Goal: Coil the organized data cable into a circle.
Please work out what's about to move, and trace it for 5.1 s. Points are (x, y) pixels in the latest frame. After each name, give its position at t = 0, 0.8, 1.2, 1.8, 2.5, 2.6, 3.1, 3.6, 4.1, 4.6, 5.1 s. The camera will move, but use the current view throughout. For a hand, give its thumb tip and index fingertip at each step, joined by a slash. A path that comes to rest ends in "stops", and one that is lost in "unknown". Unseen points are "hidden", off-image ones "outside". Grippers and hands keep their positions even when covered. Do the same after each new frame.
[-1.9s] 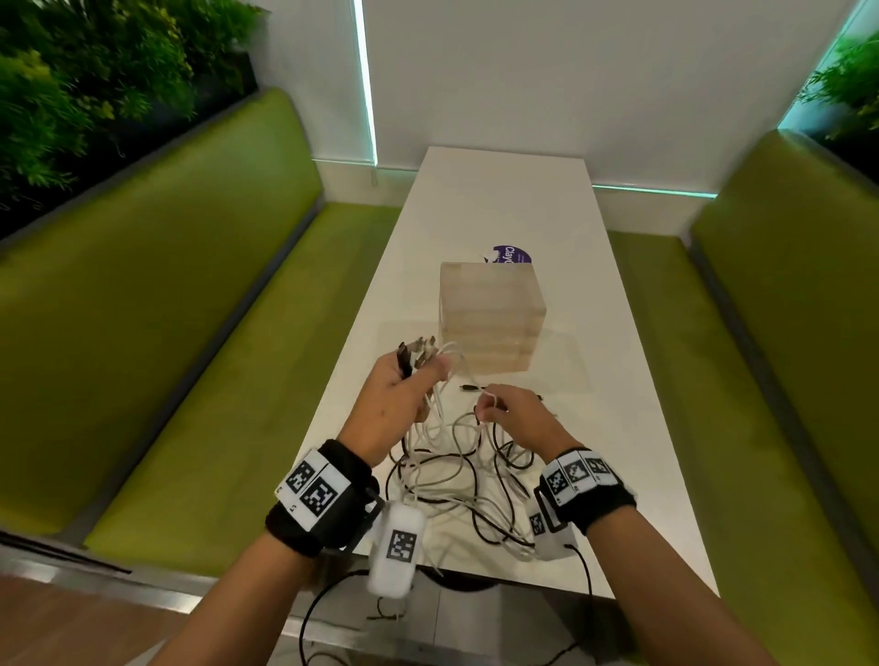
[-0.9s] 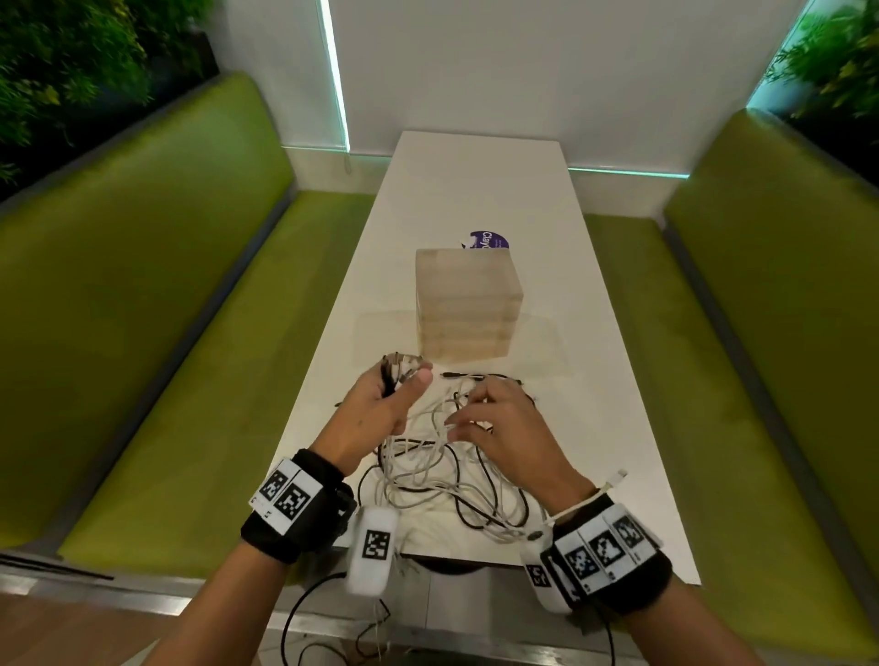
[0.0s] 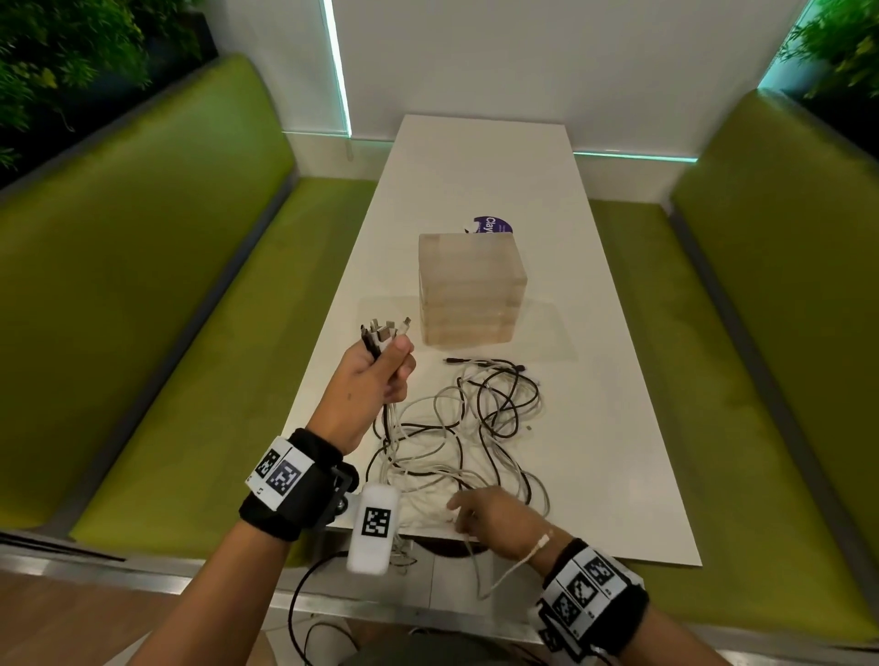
bunch of white and black data cables: (419, 439) (419, 453) (415, 450) (415, 451) (422, 442) (424, 438) (473, 394) (457, 395) (403, 376) (457, 403) (423, 384)
left hand: (404, 336)/(404, 358) (420, 348)/(420, 372) (399, 343)/(397, 365) (387, 346)/(387, 364) (401, 356)/(414, 379) (408, 354)/(421, 376) (479, 328)/(490, 329) (468, 311)/(483, 328) (374, 223)/(387, 240) (464, 336)/(468, 316) (440, 282)/(437, 306)
right hand: (464, 522)/(451, 510) (470, 461)/(452, 455) (487, 523)/(482, 538) (524, 433)/(518, 434) (523, 423)/(530, 418) (523, 392)/(529, 386) (489, 323)/(493, 302) (464, 383)/(468, 376) (509, 372)/(516, 385) (465, 350)/(464, 365) (486, 393)/(491, 397)

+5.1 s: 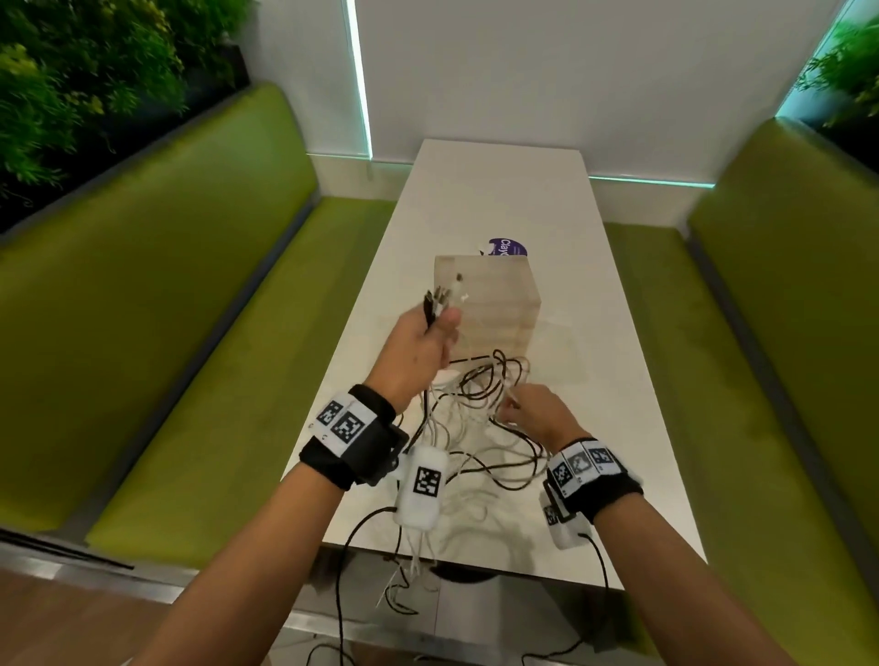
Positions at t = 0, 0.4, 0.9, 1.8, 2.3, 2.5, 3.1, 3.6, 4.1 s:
bunch of white and black data cables: (437, 405) (399, 412) (487, 429) (400, 414) (461, 451) (451, 449) (398, 455) stops
left hand: (457, 306)/(453, 329) (383, 279)/(387, 295) (506, 357)/(499, 361) (410, 301)/(416, 318) (477, 394)/(479, 409) (465, 377)/(461, 392) (405, 348)/(415, 364) (403, 343)/(411, 361) (402, 335)/(410, 352)
right hand: (499, 415)/(504, 421) (535, 413)/(536, 412) (507, 385)/(493, 388) (518, 382)/(506, 372) (470, 404)/(461, 396) (463, 403)/(460, 415) (457, 529)/(446, 529) (477, 577)/(446, 516) (465, 553)/(447, 553)

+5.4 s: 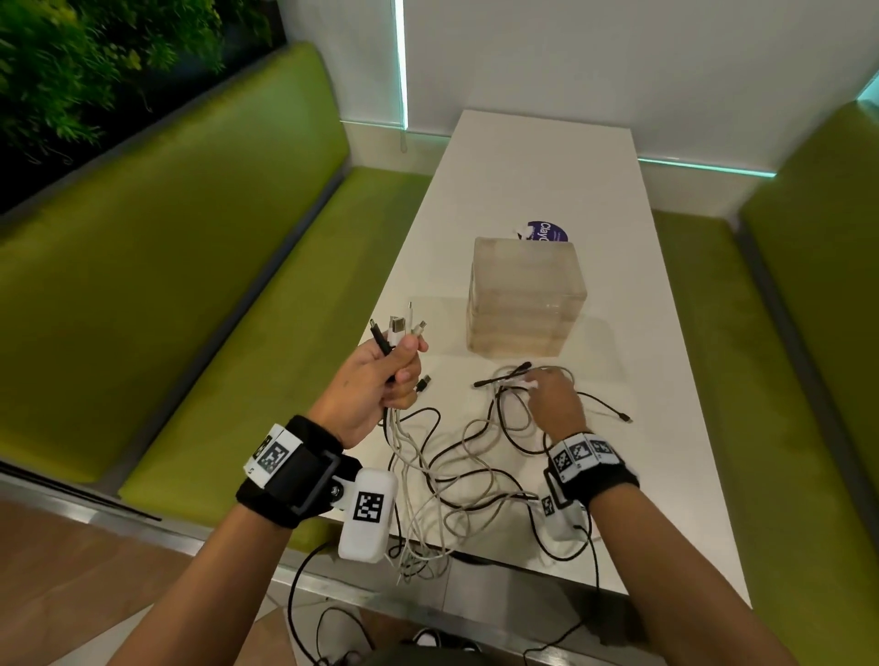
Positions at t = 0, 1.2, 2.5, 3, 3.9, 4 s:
bunch of white and black data cables: (405, 446) (494, 398) (438, 406) (482, 413) stops
left hand: (412, 336)/(421, 353) (517, 306)/(519, 322) (464, 304)/(463, 326) (515, 348)/(505, 355) (508, 336)/(504, 341) (520, 352)/(514, 349)
right hand: (536, 394)/(519, 381) (507, 333)/(510, 339) (544, 358)/(529, 355) (518, 351)/(515, 352) stops

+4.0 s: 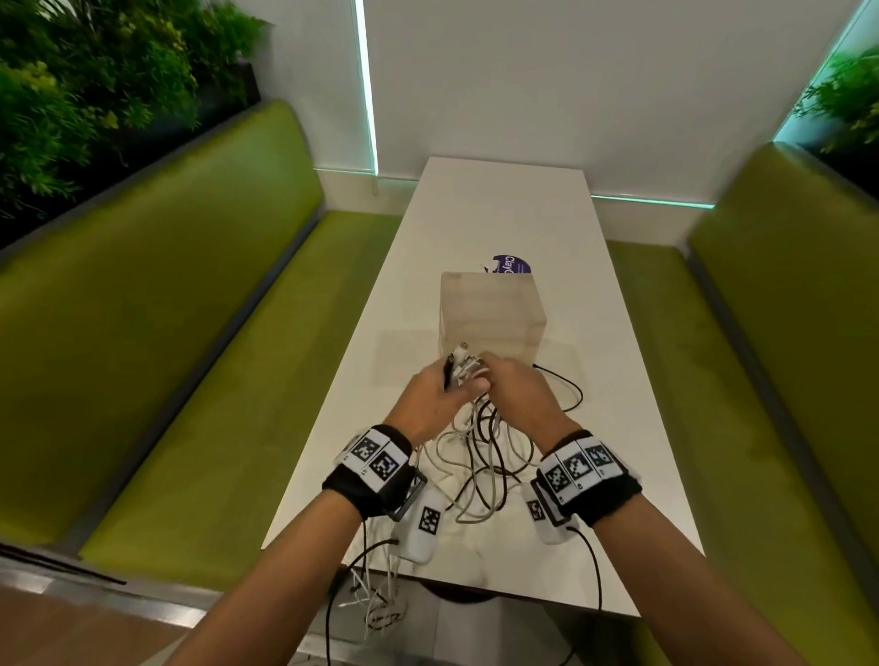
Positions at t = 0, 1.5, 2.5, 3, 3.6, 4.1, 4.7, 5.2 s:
bunch of white and black data cables: (453, 433) (354, 422) (375, 462) (374, 465) (400, 478) (379, 473) (404, 444) (446, 449)
grey braided data cable: hidden hidden (574, 489) (574, 489) (574, 489) (473, 438) (493, 396) (491, 436)
left hand: (483, 375)/(478, 372) (365, 330)/(355, 348) (402, 354)/(414, 360) (391, 347)/(399, 354) (423, 359)/(427, 374) (402, 368)/(404, 380) (411, 358)/(428, 376) (453, 356)/(477, 360)
right hand: (488, 376)/(478, 371) (439, 391)/(428, 387) (476, 400)/(463, 412) (454, 544)/(447, 545) (460, 532)/(461, 473) (501, 431)/(472, 414) (494, 373)/(501, 375) (453, 405)/(456, 405)

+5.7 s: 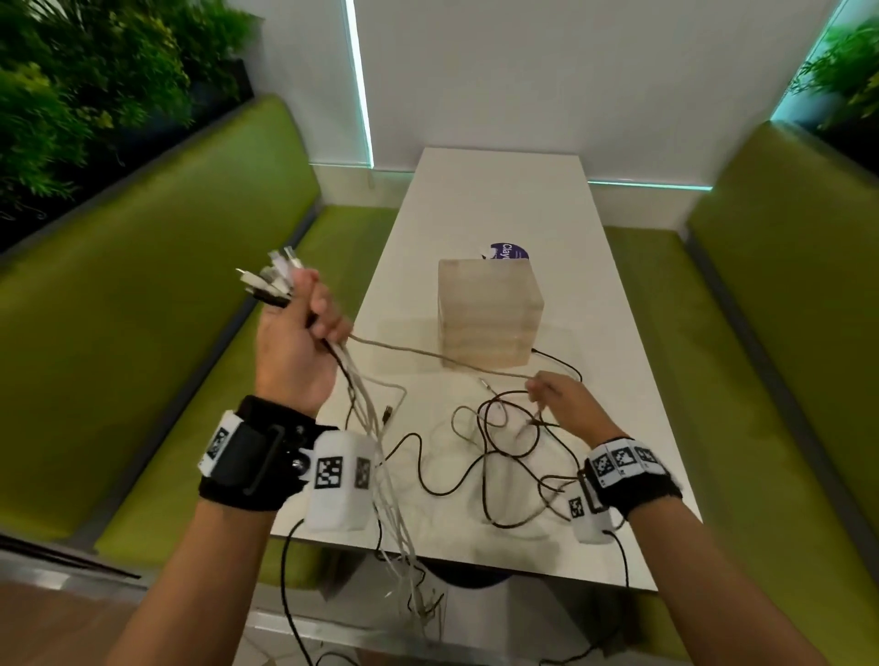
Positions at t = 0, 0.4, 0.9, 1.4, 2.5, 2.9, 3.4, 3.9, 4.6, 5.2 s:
bunch of white and black data cables: (357, 391) (419, 430) (430, 440) (333, 397) (283, 376) (347, 402) (382, 436) (415, 471) (362, 434) (382, 428)
grey braided data cable: (460, 364) (481, 359) (489, 403) (431, 331) (392, 311) (440, 288) (467, 417) (477, 481) (445, 466) (419, 446)
thick black data cable: (511, 439) (511, 439) (511, 439) (511, 439) (511, 439) (511, 439) (511, 439) (511, 439) (511, 439) (554, 418)
left hand: (310, 273)/(322, 283) (428, 336)/(443, 351) (473, 354)/(476, 358) (299, 278)/(301, 299) (199, 263)/(215, 281) (324, 284)/(324, 308) (393, 325)/(372, 354) (460, 379)/(459, 403) (336, 314)/(347, 334) (402, 336)/(393, 345)
right hand: (527, 383)/(531, 405) (499, 338)/(501, 368) (474, 374)/(476, 389) (545, 387)/(542, 402) (574, 370)/(571, 374) (544, 379)/(548, 355) (474, 586)/(464, 563) (467, 439)/(479, 366) (479, 560)/(472, 537) (576, 414)/(573, 402)

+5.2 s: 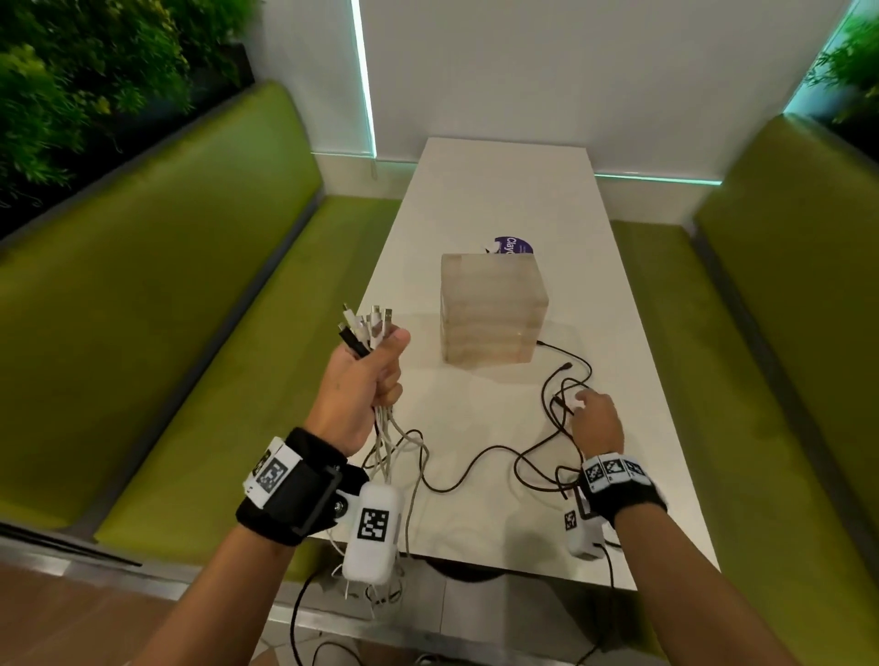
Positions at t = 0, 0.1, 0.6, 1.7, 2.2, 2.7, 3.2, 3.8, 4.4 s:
bunch of white and black data cables: (382, 428) (382, 429) (417, 427) (327, 382) (421, 440) (324, 383) (328, 387) (350, 405) (365, 410)
grey braided data cable: (419, 450) (420, 449) (450, 446) (380, 395) (376, 394) (372, 393) hidden hidden hidden
thick black data cable: (558, 419) (558, 417) (578, 410) (463, 390) (477, 413) (426, 317) (480, 214) (524, 197) (545, 216)
left hand: (402, 335)/(393, 343) (403, 338)/(394, 345) (438, 333)/(447, 355) (267, 260)/(285, 274) (464, 348)/(465, 366) (262, 246)/(273, 266) (270, 255)/(287, 272) (317, 271)/(332, 289) (339, 276)/(351, 298)
right hand: (579, 413)/(576, 401) (584, 418)/(581, 413) (591, 354)/(586, 351) (532, 395)/(530, 408) (484, 325)/(482, 342) (536, 378)/(534, 391) (557, 309)/(540, 310) (582, 264)/(555, 249) (565, 269)/(587, 269)

